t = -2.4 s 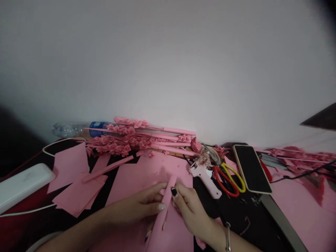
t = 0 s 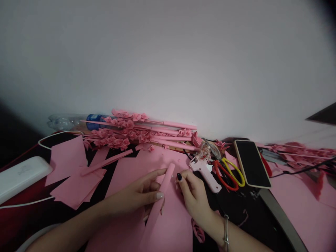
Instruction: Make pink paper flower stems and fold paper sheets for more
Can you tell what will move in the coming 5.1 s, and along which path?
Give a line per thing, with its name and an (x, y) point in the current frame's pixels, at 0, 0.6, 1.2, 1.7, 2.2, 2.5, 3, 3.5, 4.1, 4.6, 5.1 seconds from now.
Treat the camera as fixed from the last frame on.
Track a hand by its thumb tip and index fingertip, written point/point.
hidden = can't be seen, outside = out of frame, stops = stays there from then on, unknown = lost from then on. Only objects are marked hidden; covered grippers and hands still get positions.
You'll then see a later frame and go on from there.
pink rolled paper tube: (159, 203) (161, 208) (152, 190) (154, 192) (156, 192) (159, 188) (161, 183) (160, 180) (160, 179) (168, 170) (186, 191)
pink rolled paper tube: (107, 162) (107, 162) (107, 162) (107, 162) (107, 162) (107, 162) (107, 162) (107, 162) (112, 162) (121, 174) (135, 181)
left hand: (165, 194)/(170, 169) (168, 201)/(173, 175) (159, 179)/(164, 166) (161, 183)/(168, 177) (161, 200)/(165, 203) (159, 191)/(170, 186) (157, 187)/(167, 179) (134, 155)/(135, 151) (130, 154)/(129, 154) (145, 165)/(147, 156) (155, 183)/(151, 183)
right hand: (179, 177)/(179, 189) (171, 180)/(177, 193) (177, 175)/(180, 192) (171, 183)/(175, 169) (167, 188)/(172, 193) (173, 184)/(175, 193) (181, 180)/(174, 181) (184, 177)/(179, 181) (184, 175)/(180, 179) (193, 168)/(189, 176) (172, 189)/(172, 182)

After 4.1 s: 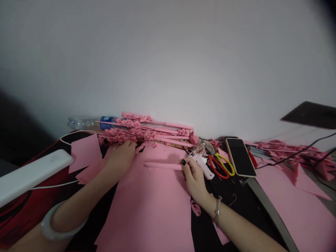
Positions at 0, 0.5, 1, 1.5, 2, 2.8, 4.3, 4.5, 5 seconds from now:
pink rolled paper tube: (164, 166) (170, 158) (185, 172) (188, 163) (187, 164) (186, 162) (150, 188) (149, 195) (176, 173)
pink rolled paper tube: (123, 155) (133, 161) (144, 168) (150, 171) (149, 174) (148, 173) (152, 196) (152, 205) (150, 199)
left hand: (139, 148)/(137, 149) (152, 154)/(153, 148) (160, 168)/(156, 170) (162, 168)/(165, 167) (160, 171)/(169, 162) (154, 169)/(169, 157) (162, 168)/(157, 185) (166, 180)/(157, 196) (166, 178)/(157, 192)
right hand: (183, 162)/(180, 166) (190, 156)/(188, 163) (175, 170)/(174, 166) (184, 161)/(184, 163) (182, 162)/(182, 163) (182, 162)/(178, 160) (171, 176)/(165, 180) (169, 178)/(171, 192) (176, 168)/(176, 173)

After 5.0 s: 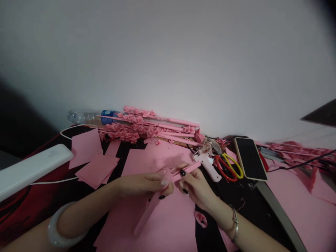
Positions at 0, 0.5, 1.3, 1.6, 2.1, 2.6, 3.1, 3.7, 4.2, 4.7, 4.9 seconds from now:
pink rolled paper tube: (181, 175) (205, 161) (212, 168) (207, 169) (207, 170) (208, 173) (204, 174) (187, 175) (195, 165) (194, 180) (194, 180)
pink rolled paper tube: (152, 204) (155, 170) (165, 180) (164, 182) (164, 182) (165, 182) (164, 177) (160, 176) (160, 191) (196, 228) (200, 229)
left hand: (171, 182)/(160, 197) (164, 162)/(163, 174) (171, 181)/(166, 182) (172, 185)/(169, 183) (171, 184)/(169, 184) (172, 182)/(169, 185) (170, 177)/(167, 180) (167, 175)/(164, 176) (164, 169)/(169, 163) (127, 142)/(132, 132) (128, 140)/(132, 139)
right hand: (182, 170)/(181, 175) (196, 158)/(203, 162) (188, 173)/(194, 175) (187, 172)/(194, 176) (186, 172)/(193, 176) (187, 171)/(193, 178) (191, 167)/(193, 177) (189, 166)/(190, 179) (196, 158)/(196, 166) (191, 163)/(191, 176) (190, 164)/(190, 178)

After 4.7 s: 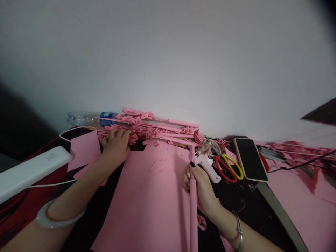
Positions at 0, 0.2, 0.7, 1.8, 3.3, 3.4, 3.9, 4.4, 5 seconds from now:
pink rolled paper tube: (193, 182) (193, 181) (213, 157) (186, 191) (187, 197) (187, 198) (184, 191) (184, 191) (181, 188)
pink rolled paper tube: (194, 231) (199, 232) (217, 183) hidden hidden hidden hidden hidden hidden
pink paper flower stem: (121, 137) (123, 138) (144, 152) (162, 188) (166, 198) (166, 198) (165, 191) stops
left hand: (126, 144)/(130, 133) (127, 142)/(131, 140) (148, 153)/(154, 150) (172, 203)/(179, 177) (173, 198)/(180, 187) (173, 197)/(179, 187) (170, 191)/(177, 180) (170, 188)/(180, 181) (170, 186)/(179, 179)
right hand: (190, 164)/(190, 178) (188, 165)/(189, 179) (216, 156)/(195, 166) (184, 184)/(194, 204) (186, 192)/(199, 208) (185, 192)/(199, 208) (182, 186)/(190, 202) stops

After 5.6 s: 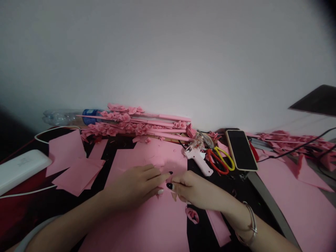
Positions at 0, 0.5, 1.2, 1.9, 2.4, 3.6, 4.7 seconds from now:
pink rolled paper tube: (171, 184) (170, 183) (197, 166) (180, 198) (180, 198) (180, 199) (186, 150)
pink rolled paper tube: hidden hidden (227, 202) (212, 234) (214, 235) (214, 237) (191, 191)
pink paper flower stem: (155, 189) (154, 185) (165, 138) (147, 165) (149, 166) (150, 169) (183, 109)
left hand: (161, 190)/(170, 179) (159, 183)/(167, 170) unknown
right hand: (170, 184)/(173, 203) (175, 182)/(182, 198) (188, 157)/(183, 165) (162, 181)/(168, 191) (161, 182)/(168, 192) (159, 181)/(168, 192) (187, 153)/(186, 169)

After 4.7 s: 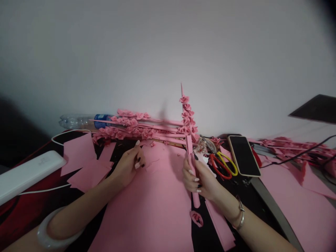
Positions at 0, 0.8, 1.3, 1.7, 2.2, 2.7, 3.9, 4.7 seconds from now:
pink rolled paper tube: (191, 154) (179, 166) (170, 147) (164, 142) (159, 145) (160, 145) hidden hidden
pink rolled paper tube: (195, 193) (164, 195) (154, 169) (148, 157) (136, 147) (137, 146) hidden hidden
pink paper flower stem: (187, 115) (198, 134) (192, 122) (188, 122) (188, 144) (187, 146) (192, 138) (192, 138)
left hand: (145, 144)/(139, 157) (171, 194)/(177, 173) (162, 167)/(163, 168) (152, 158)/(154, 151) (142, 150)/(150, 145) (141, 148)/(149, 143) (159, 129)/(165, 129) (163, 140)/(159, 145)
right hand: (192, 156)/(190, 172) (171, 179)/(169, 183) (179, 169)/(175, 181) (175, 178)/(182, 189) (174, 180)/(185, 190) (173, 179)/(183, 191) (174, 179)/(184, 190) (175, 179)/(180, 186)

